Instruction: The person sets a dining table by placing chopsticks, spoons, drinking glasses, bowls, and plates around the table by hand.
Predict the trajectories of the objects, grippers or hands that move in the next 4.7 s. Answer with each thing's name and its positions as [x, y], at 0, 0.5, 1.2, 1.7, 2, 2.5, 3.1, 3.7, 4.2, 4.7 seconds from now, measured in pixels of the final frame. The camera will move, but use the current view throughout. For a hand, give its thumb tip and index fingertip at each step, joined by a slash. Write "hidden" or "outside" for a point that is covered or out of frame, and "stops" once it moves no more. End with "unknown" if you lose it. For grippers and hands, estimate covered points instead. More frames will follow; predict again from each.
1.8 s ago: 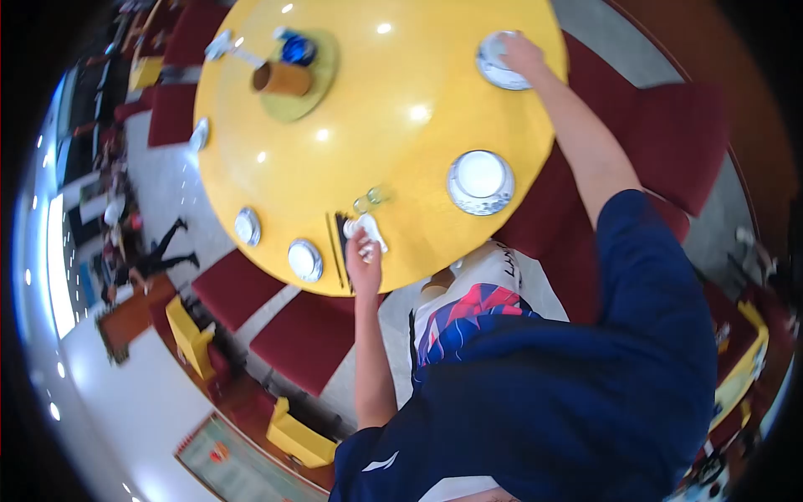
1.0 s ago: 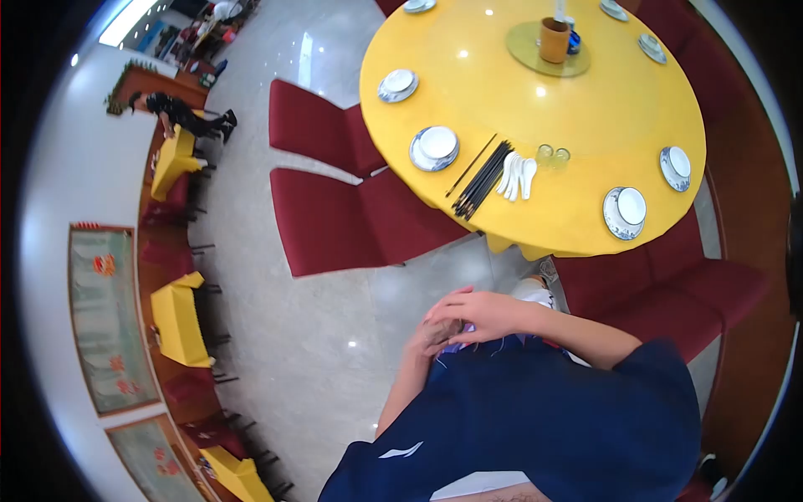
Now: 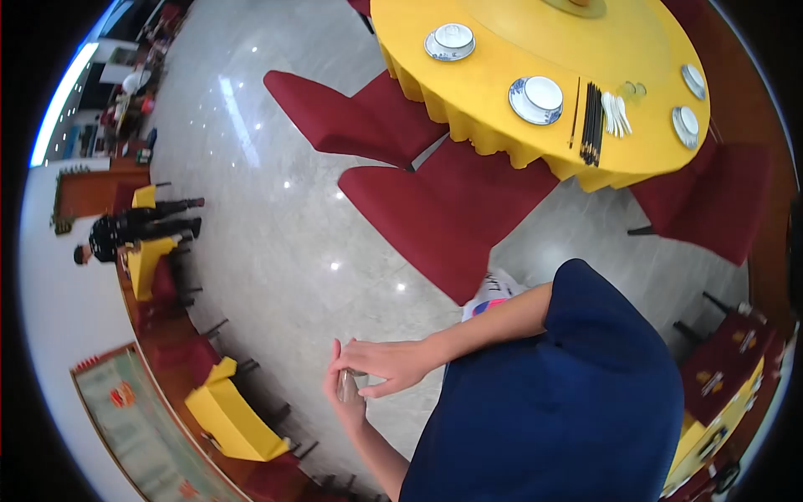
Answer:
green-tinted drinking glass: [348, 384] [266, 311] [230, 176] [210, 95] [210, 59] [209, 33] outside outside outside outside
clear drinking glass: [453, 35] [453, 35] [453, 35] [452, 34] [442, 11] [220, 20] outside outside outside outside
left hand: [352, 368]/[344, 347] [273, 294]/[273, 284] [237, 173]/[243, 170] [217, 90]/[224, 92] [215, 55]/[223, 55] [211, 30]/[224, 23] outside outside outside outside
right hand: [367, 394]/[335, 370] [268, 324]/[253, 300] [277, 94]/[288, 82] [447, 34]/[459, 26] [430, 12]/[445, 8] [210, 19]/[216, 11] outside outside outside outside

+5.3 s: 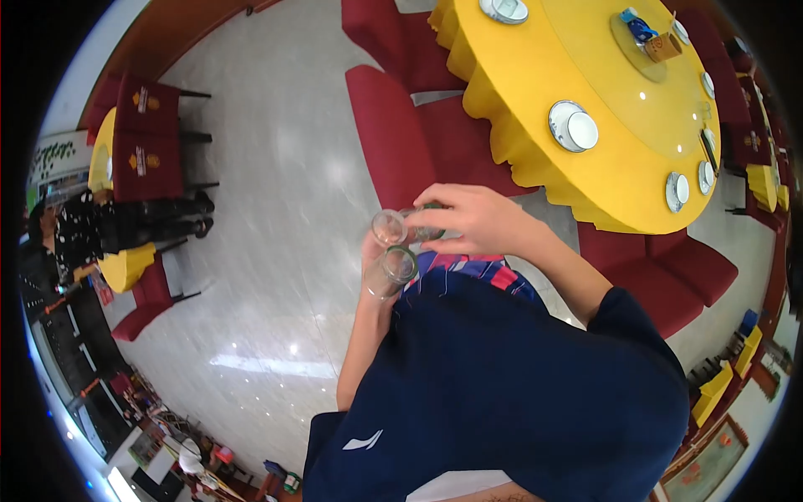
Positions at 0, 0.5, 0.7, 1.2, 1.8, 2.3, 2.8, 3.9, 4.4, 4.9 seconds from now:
green-tinted drinking glass: [391, 271] [333, 239] [267, 240] [223, 216] [229, 43] outside outside outside outside hidden
clear drinking glass: [388, 231] [341, 202] [281, 206] [232, 185] [253, 31] outside outside outside outside hidden
green-tinted drinking glass: [424, 223] [370, 215] [305, 226] [236, 211] [253, 51] outside outside outside outside hidden
green-tinted drinking glass: [507, 6] [507, 6] [507, 6] [507, 6] [507, 6] [506, 9] outside outside outside hidden
left hand: [402, 255]/[407, 220] [350, 214]/[364, 204] [278, 221]/[293, 209] [231, 195]/[245, 188] [254, 26]/[266, 35] outside outside outside outside unknown
right hand: [431, 244]/[416, 225] [372, 233]/[362, 209] [295, 243]/[285, 222] [211, 228]/[207, 201] outside [505, 10]/[518, 5] outside outside outside unknown

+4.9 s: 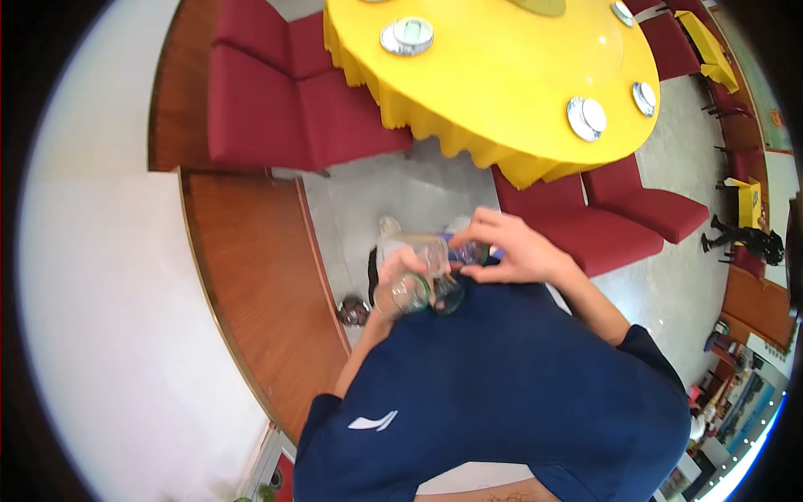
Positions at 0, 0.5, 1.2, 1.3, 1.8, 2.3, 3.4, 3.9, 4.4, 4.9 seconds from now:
green-tinted drinking glass: [403, 296] [336, 278] [332, 258] [333, 255] [337, 254] [334, 273] [308, 187] [342, 31] outside [327, 30]
clear drinking glass: [417, 256] [354, 239] [356, 224] [358, 221] [365, 223] [364, 242] [335, 156] [360, 15] outside [336, 16]
green-tinted drinking glass: [443, 292] [373, 282] [374, 268] [378, 265] [379, 269] [374, 290] [337, 198] [379, 34] outside [347, 22]
green-tinted drinking glass: [465, 251] [415, 245] [405, 238] [407, 238] [410, 233] [403, 240] [370, 155] [440, 7] outside [366, 23]
left hand: [409, 282]/[418, 273] [347, 270]/[358, 258] [340, 245]/[359, 238] [341, 243]/[360, 232] [343, 245]/[363, 243] [337, 256]/[357, 255] [318, 176]/[330, 178] [359, 14]/[372, 24] outside [336, 22]/[344, 26]
right hand: [472, 271]/[459, 244] [422, 261]/[409, 231] [402, 258]/[390, 228] [404, 257]/[392, 226] [407, 252]/[398, 215] [406, 257]/[384, 225] [358, 167]/[336, 134] outside outside [352, 26]/[356, 4]

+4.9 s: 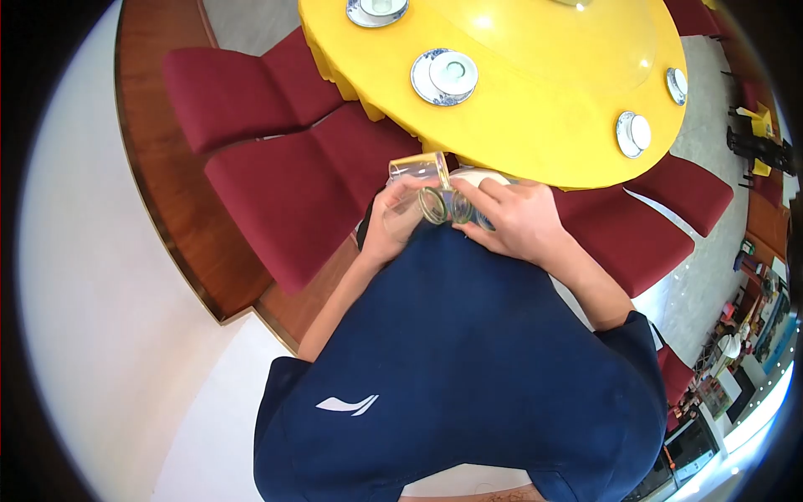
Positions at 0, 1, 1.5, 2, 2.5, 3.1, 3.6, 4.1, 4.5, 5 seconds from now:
green-tinted drinking glass: [420, 206] [410, 158] [403, 143] [390, 184] [395, 209] [403, 190] [402, 212] [413, 236] [414, 260] [425, 272]
clear drinking glass: [418, 172] [412, 111] [401, 94] [391, 145] [395, 165] [418, 152] [422, 170] [426, 188] [426, 214] [414, 240]
green-tinted drinking glass: [453, 205] [458, 134] [452, 115] [428, 171] [435, 187] [455, 169] [462, 169] hidden hidden hidden
green-tinted drinking glass: [483, 212] [494, 146] [493, 134] [440, 205] [449, 216] hidden hidden hidden hidden hidden
green-tinted drinking glass: [453, 72] [453, 72] [453, 72] [453, 72] [446, 71] [465, 204] [455, 210] [464, 223] [449, 250] [449, 256]
left hand: [432, 197]/[436, 188] [433, 140]/[427, 124] [419, 114]/[423, 99] [395, 162]/[400, 159] [400, 187]/[409, 177] [418, 170]/[431, 166] [420, 196]/[429, 183] [433, 229]/[433, 211] [437, 256]/[429, 238] [463, 252]/[453, 236]
right hand: [469, 223]/[464, 183] [472, 158]/[463, 106] [470, 144]/[480, 94] [458, 99]/[464, 73] [449, 74]/[445, 58] [486, 219]/[483, 184] [462, 236]/[452, 208] [456, 243]/[461, 189] [438, 67]/[434, 33] [368, 3]/outside

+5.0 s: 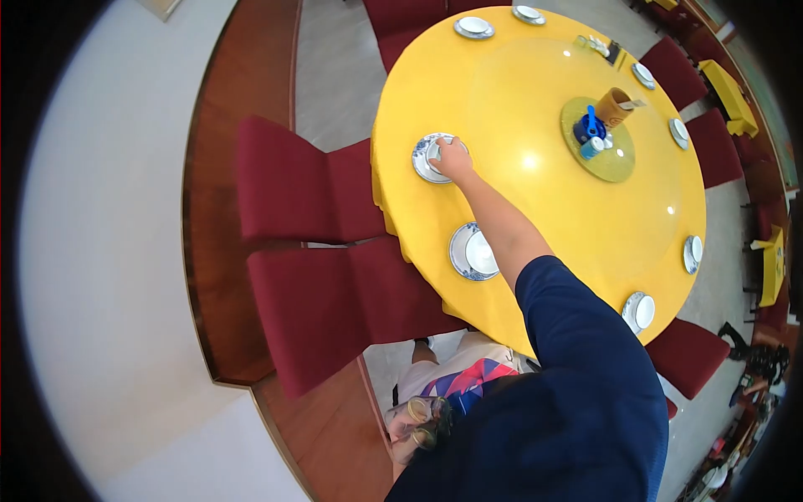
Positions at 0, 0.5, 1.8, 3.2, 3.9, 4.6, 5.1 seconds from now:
green-tinted drinking glass: [412, 438] [412, 439] outside [716, 443] [765, 337] [775, 235] [765, 154]
clear drinking glass: [410, 413] [432, 418] outside [719, 437] [766, 334] [775, 230] [764, 149]
green-tinted drinking glass: [437, 151] [497, 265] outside [727, 432] [773, 326] [780, 218] [767, 141]
left hand: [445, 431]/[442, 417] [428, 444]/[431, 430] outside [716, 445]/[717, 442] [766, 341]/[765, 337] [777, 237]/[775, 234] [768, 155]/[766, 154]
right hand: [433, 161]/[439, 141] [505, 242]/[490, 249] outside [727, 424]/[725, 427] [772, 319]/[770, 321] [776, 211]/[776, 216] [762, 136]/[762, 138]

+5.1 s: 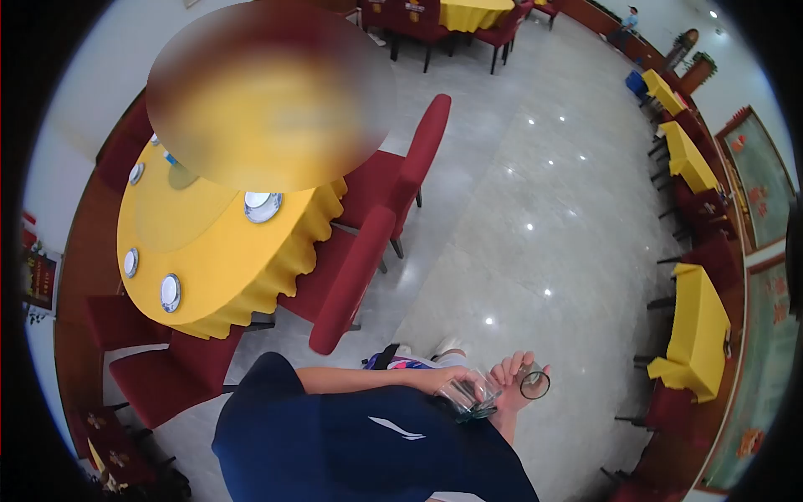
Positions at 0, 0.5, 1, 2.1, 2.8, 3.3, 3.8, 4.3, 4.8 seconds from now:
green-tinted drinking glass: [459, 398] [552, 181] [543, 83] [413, 7] [338, 23] [317, 17] [297, 30] [290, 40] [296, 39]
clear drinking glass: [478, 387] [558, 172] [545, 77] [404, 8] [329, 28] [307, 26] [286, 36] [281, 45] [285, 45]
green-tinted drinking glass: hidden hidden hidden hidden [338, 19] [314, 17] [295, 20] [285, 21] [260, 76]
green-tinted drinking glass: [532, 383] [584, 143] [558, 65] outside [275, 64] [260, 56] stops
left hand: [467, 411]/[477, 404] [563, 185]/[564, 183] [548, 81]/[551, 85] [412, 5]/[407, 7] [337, 19]/[333, 24] [311, 20]/[307, 26] [293, 29]/[290, 35] [286, 40]/[283, 45] [291, 38]/[287, 47]
right hand: [551, 365]/[529, 363] [584, 150]/[572, 148] [560, 71]/[551, 71] [376, 11]/[381, 12] [276, 75]/[267, 74] [271, 63]/[260, 63] [297, 16]/[285, 19] [290, 20]/[280, 22] [260, 76]/[254, 78]

